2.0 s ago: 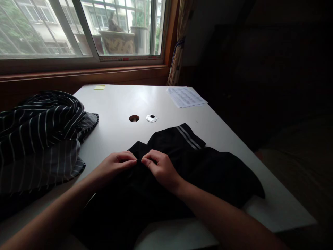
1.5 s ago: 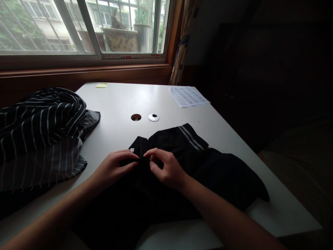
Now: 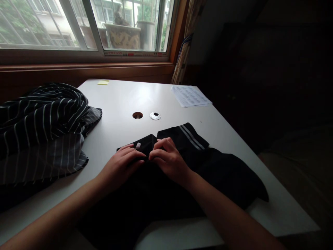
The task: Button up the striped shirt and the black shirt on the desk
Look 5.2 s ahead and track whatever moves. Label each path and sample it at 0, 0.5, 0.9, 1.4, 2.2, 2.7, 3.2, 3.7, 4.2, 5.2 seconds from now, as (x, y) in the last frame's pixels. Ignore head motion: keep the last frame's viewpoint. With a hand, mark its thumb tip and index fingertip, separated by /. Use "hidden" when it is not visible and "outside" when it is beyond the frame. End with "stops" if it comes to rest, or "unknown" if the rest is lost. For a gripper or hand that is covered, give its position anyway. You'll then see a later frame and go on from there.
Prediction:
left hand: (142, 161)/(145, 157) (144, 164)/(143, 164) (144, 164)/(145, 163) (142, 162)/(142, 161) (141, 159)/(140, 163) (143, 163)/(141, 164) (140, 161)/(140, 161) (142, 161)/(141, 162) (143, 164)/(142, 165) (143, 168)/(145, 164)
right hand: (154, 157)/(150, 159) (150, 164)/(149, 166) (152, 163)/(148, 164) (147, 168)/(148, 163) (149, 162)/(148, 158) (151, 157)/(149, 154) (154, 155)/(150, 153) (153, 160)/(148, 159) (152, 164)/(151, 163) (155, 165)/(153, 166)

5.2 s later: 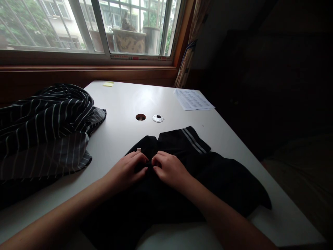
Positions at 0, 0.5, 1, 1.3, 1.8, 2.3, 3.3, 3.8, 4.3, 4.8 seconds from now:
left hand: (145, 169)/(147, 165) (144, 166)/(145, 162) (144, 167)/(145, 165) (145, 168)/(146, 165) (143, 166)/(145, 159) (141, 167)/(145, 160) (144, 164)/(146, 159) (143, 159)/(146, 151) (136, 150)/(136, 147) (135, 151)/(132, 148)
right hand: (157, 167)/(155, 167) (155, 163)/(151, 163) (156, 164)/(154, 163) (157, 164)/(152, 161) (156, 163)/(151, 155) (153, 165)/(151, 161) (154, 160)/(153, 159) (163, 153)/(159, 151) (168, 145)/(167, 139) (167, 144)/(170, 137)

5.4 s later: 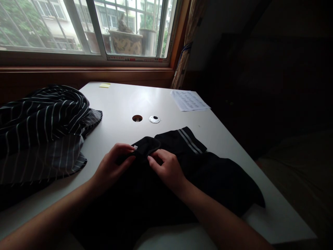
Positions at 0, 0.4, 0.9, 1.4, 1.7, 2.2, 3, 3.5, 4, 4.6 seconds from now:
left hand: (133, 158)/(130, 149) (133, 157)/(137, 150) (144, 170)/(145, 167) (144, 167)/(143, 167) (142, 168)/(144, 167) (142, 167)/(143, 165) (141, 166)/(139, 163) (138, 161)/(141, 157) (132, 154)/(134, 150) (134, 157)/(137, 150)
right hand: (149, 158)/(150, 161) (153, 155)/(151, 158) (148, 162)/(143, 161) (148, 164)/(147, 164) (149, 165)/(146, 163) (149, 163)/(146, 162) (146, 165)/(145, 164) (166, 143)/(168, 148) (148, 161)/(154, 160) (148, 159)/(148, 159)

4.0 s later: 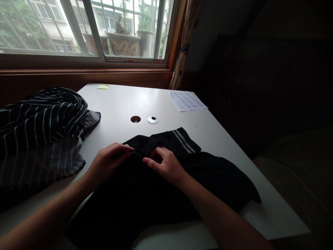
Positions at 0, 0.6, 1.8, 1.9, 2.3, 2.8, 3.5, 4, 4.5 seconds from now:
black shirt with white-striped trim: (157, 187) (157, 188) (156, 191) (156, 190) (157, 189) (156, 187) (143, 172) (82, 160) hidden
left hand: (130, 155)/(132, 151) (132, 158)/(135, 150) (143, 168)/(140, 171) (142, 166)/(139, 169) (140, 163)/(139, 163) (137, 160)/(135, 161) (139, 186)/(129, 138) (68, 131)/(61, 114) unknown
right hand: (146, 161)/(152, 160) (146, 159)/(146, 160) (144, 167)/(148, 166) (145, 164)/(147, 164) (145, 164)/(145, 162) (160, 144)/(160, 147) (163, 152)/(157, 147) (172, 156)/(163, 138) (188, 174)/(180, 173)

